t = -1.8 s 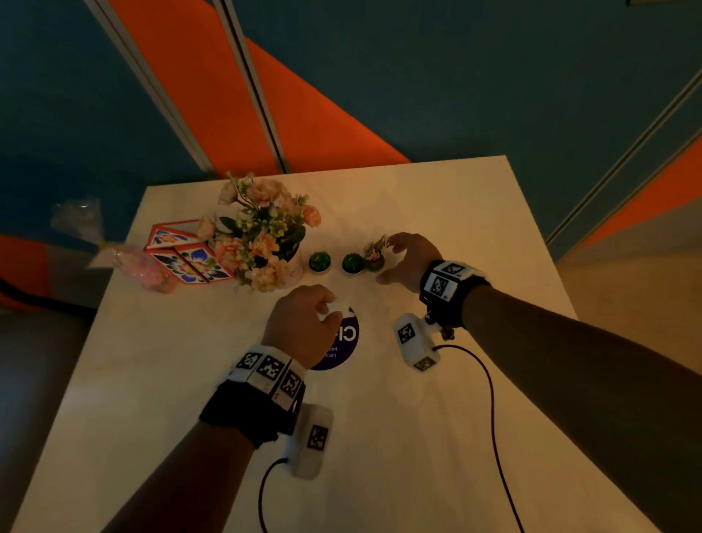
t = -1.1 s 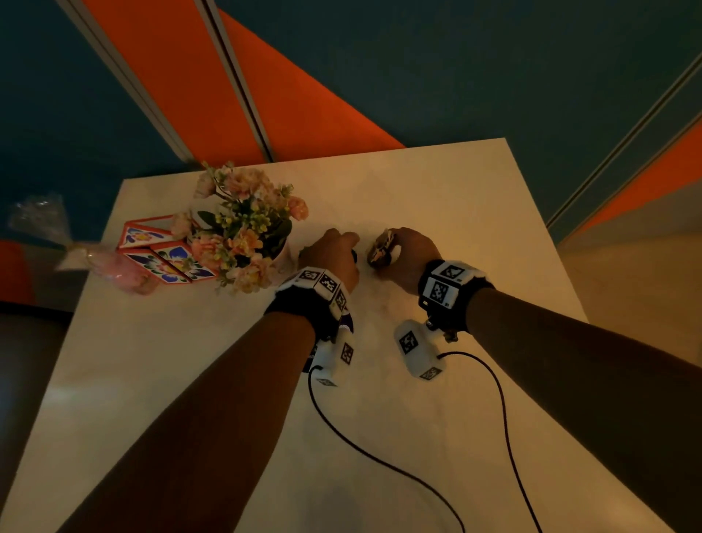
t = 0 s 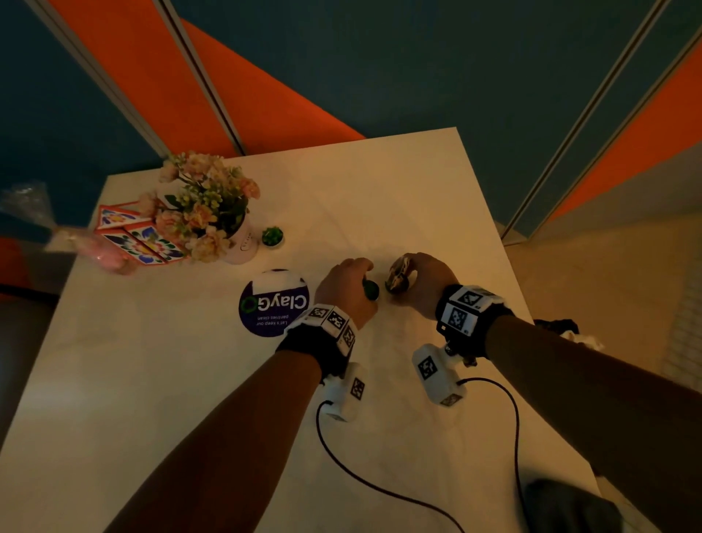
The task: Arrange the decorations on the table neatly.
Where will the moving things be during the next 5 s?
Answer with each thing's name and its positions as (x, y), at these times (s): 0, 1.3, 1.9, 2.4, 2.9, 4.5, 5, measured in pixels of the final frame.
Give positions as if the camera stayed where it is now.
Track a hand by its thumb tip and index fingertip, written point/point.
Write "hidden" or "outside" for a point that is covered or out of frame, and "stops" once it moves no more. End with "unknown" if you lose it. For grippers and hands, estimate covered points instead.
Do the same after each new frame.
small green succulent in white pot: (272, 237) hidden (337, 295) (345, 292) (330, 294) hidden hidden
vase of pink flowers: (208, 208) (208, 208) (208, 208) (208, 208) (208, 208) (269, 262) (276, 269)
left hand: (372, 300)/(370, 263) (280, 254)/(283, 225) (340, 299)/(343, 262) (344, 300)/(348, 262) (233, 290)/(225, 285) unknown
right hand: (388, 298)/(396, 275) (398, 302)/(401, 272) (393, 298)/(403, 270) (395, 298)/(407, 268) (383, 302)/(392, 289) (311, 308)/(292, 264) (306, 322)/(307, 275)

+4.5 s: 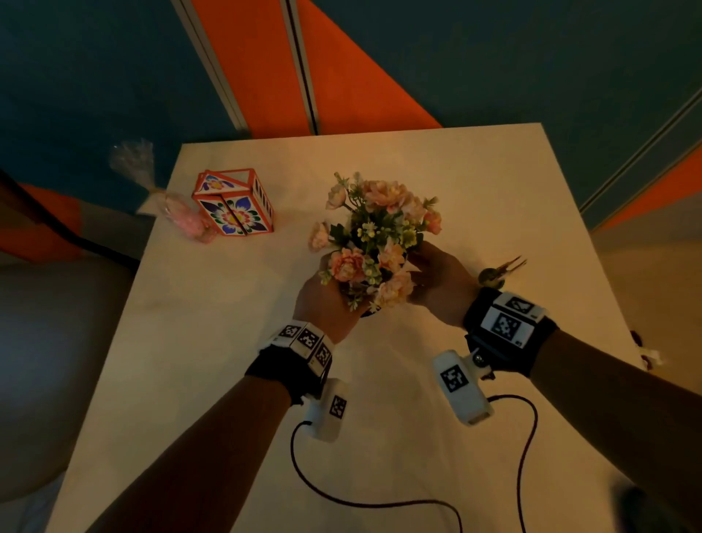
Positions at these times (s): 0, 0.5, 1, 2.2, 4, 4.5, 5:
vase of pink flowers: (375, 242) (386, 251) (388, 253) (373, 245) stops
colorful floral house-shaped box: (233, 203) (233, 203) (233, 203) (224, 204) (261, 279) stops
pink gift in cellophane bag: (173, 209) (173, 209) (173, 209) (173, 209) (173, 209) (184, 225) (195, 243)
right hand: (411, 292)/(392, 246) (408, 305)/(406, 259) (415, 306)/(411, 269) (244, 203)/(246, 154) (279, 275)/(275, 236) unknown

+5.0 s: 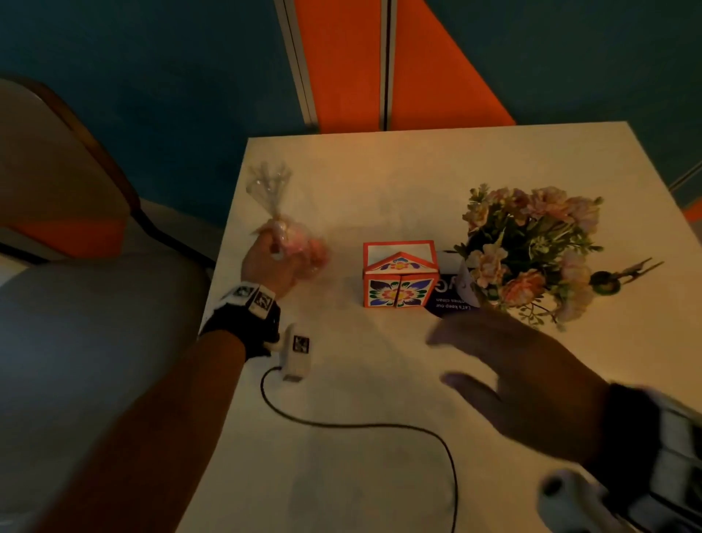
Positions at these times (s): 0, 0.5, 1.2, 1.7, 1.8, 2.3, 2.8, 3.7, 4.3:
vase of pink flowers: (526, 251) (526, 251) (526, 251) (526, 251) (526, 251) (533, 259) (520, 254) (503, 252) (503, 252)
colorful floral house-shaped box: (399, 275) (383, 278) (393, 281) (418, 285) (418, 285) (418, 283) (417, 277) stops
pink gift in cellophane bag: (291, 238) (317, 277) (321, 272) (302, 226) stops
left hand: (317, 250)/(300, 237) (345, 294)/(316, 264) (341, 288)/(322, 270) (375, 290)/(349, 267) (417, 280)/(393, 209) (416, 283)/(425, 228) (419, 272)/(431, 237) (617, 379)/(612, 349) (557, 304)/(557, 272)
right hand: (438, 385)/(419, 338) (396, 287)/(378, 238) (397, 277)/(380, 251) (534, 442)/(543, 442) (550, 397)/(556, 382) (495, 316)/(501, 276) (477, 312)/(509, 249) (667, 336)/(686, 321) (608, 297)/(610, 266)

